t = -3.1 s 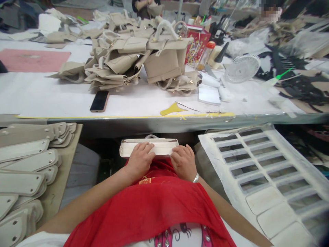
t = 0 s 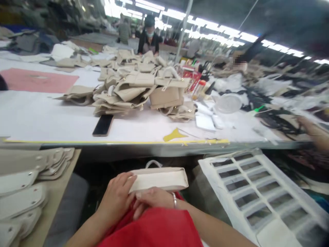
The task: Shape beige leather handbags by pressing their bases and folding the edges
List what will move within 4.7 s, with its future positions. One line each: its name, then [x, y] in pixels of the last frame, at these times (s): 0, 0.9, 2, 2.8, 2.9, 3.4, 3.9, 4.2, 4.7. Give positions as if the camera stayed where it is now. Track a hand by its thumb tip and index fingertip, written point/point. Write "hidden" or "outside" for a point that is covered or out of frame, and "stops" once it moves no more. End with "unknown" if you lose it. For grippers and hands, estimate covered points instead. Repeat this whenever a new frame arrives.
beige leather handbag: [156, 180] [155, 179] [168, 181] [166, 185] [165, 184] [165, 181] [160, 181] stops
yellow plastic shaping tool: [175, 135] hidden [190, 174] [190, 175] [187, 175] [177, 165] [195, 180] [192, 185] [190, 184]
left hand: [135, 188]/[139, 176] [177, 188]/[177, 169] [183, 152]/[181, 160] [183, 168]/[177, 175] [181, 169]/[175, 175] [170, 179]/[165, 168] [188, 196]/[185, 170] [184, 188]/[181, 162] [182, 185]/[184, 161]
right hand: [141, 189]/[143, 192] [179, 133]/[182, 132] [194, 165]/[196, 173] [180, 164]/[183, 168] [177, 165]/[180, 168] [167, 161]/[171, 161] [193, 169]/[193, 171] [191, 172]/[188, 171] [190, 174]/[189, 172]

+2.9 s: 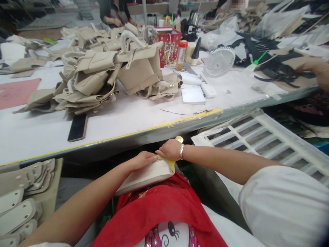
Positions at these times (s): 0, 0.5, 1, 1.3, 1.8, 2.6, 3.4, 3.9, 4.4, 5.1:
beige leather handbag: [145, 176] [144, 172] [140, 174] [138, 173] [136, 173] [135, 176] [137, 175] [138, 174] [129, 184] [134, 177]
yellow plastic shaping tool: [172, 159] [160, 154] [181, 165] [178, 170] [175, 169] [188, 158] [185, 160] [183, 161] [151, 181] [111, 168]
left hand: [159, 157]/[157, 163] [148, 170]/[145, 159] [170, 181]/[167, 155] [167, 174]/[161, 149] [164, 172]/[162, 148] [166, 177]/[161, 157] [167, 174]/[163, 159] [166, 177]/[164, 158] [103, 180]/[105, 166] [90, 179]/[111, 169]
right hand: [156, 153]/[163, 154] [143, 152]/[151, 150] [173, 153]/[176, 154] [171, 157]/[172, 155] [171, 159]/[173, 156] [171, 144]/[172, 150] unknown

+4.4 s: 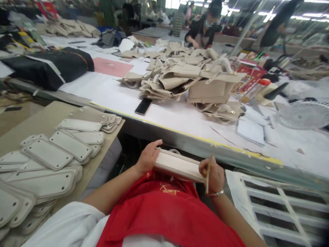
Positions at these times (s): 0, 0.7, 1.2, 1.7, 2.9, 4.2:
yellow plastic shaping tool: [208, 174] [167, 150] [164, 148] [166, 149] [188, 176] [154, 171]
left hand: [162, 151]/[164, 143] [147, 145]/[158, 148] [148, 147]/[156, 149] unknown
right hand: [211, 158]/[201, 169] [154, 142]/[163, 145] [150, 144]/[157, 145] [153, 145]/[159, 147] [185, 172]/[181, 175] [155, 163]/[155, 172]

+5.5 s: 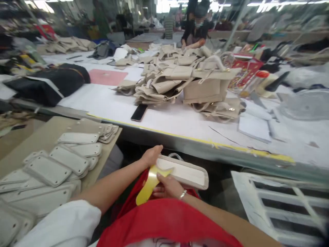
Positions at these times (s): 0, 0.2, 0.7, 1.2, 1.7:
beige leather handbag: [181, 172] [175, 172] [173, 171] [175, 173] [175, 174]
yellow plastic shaping tool: [150, 183] [181, 146] [201, 134] stops
left hand: [159, 146]/[160, 150] [147, 148]/[153, 151] [153, 158]/[155, 153] [155, 158]/[157, 155] [156, 178]/[163, 160]
right hand: [158, 170]/[156, 176] [185, 144]/[185, 148] [212, 158]/[206, 161] [203, 170]/[196, 170] [193, 192]/[190, 169]

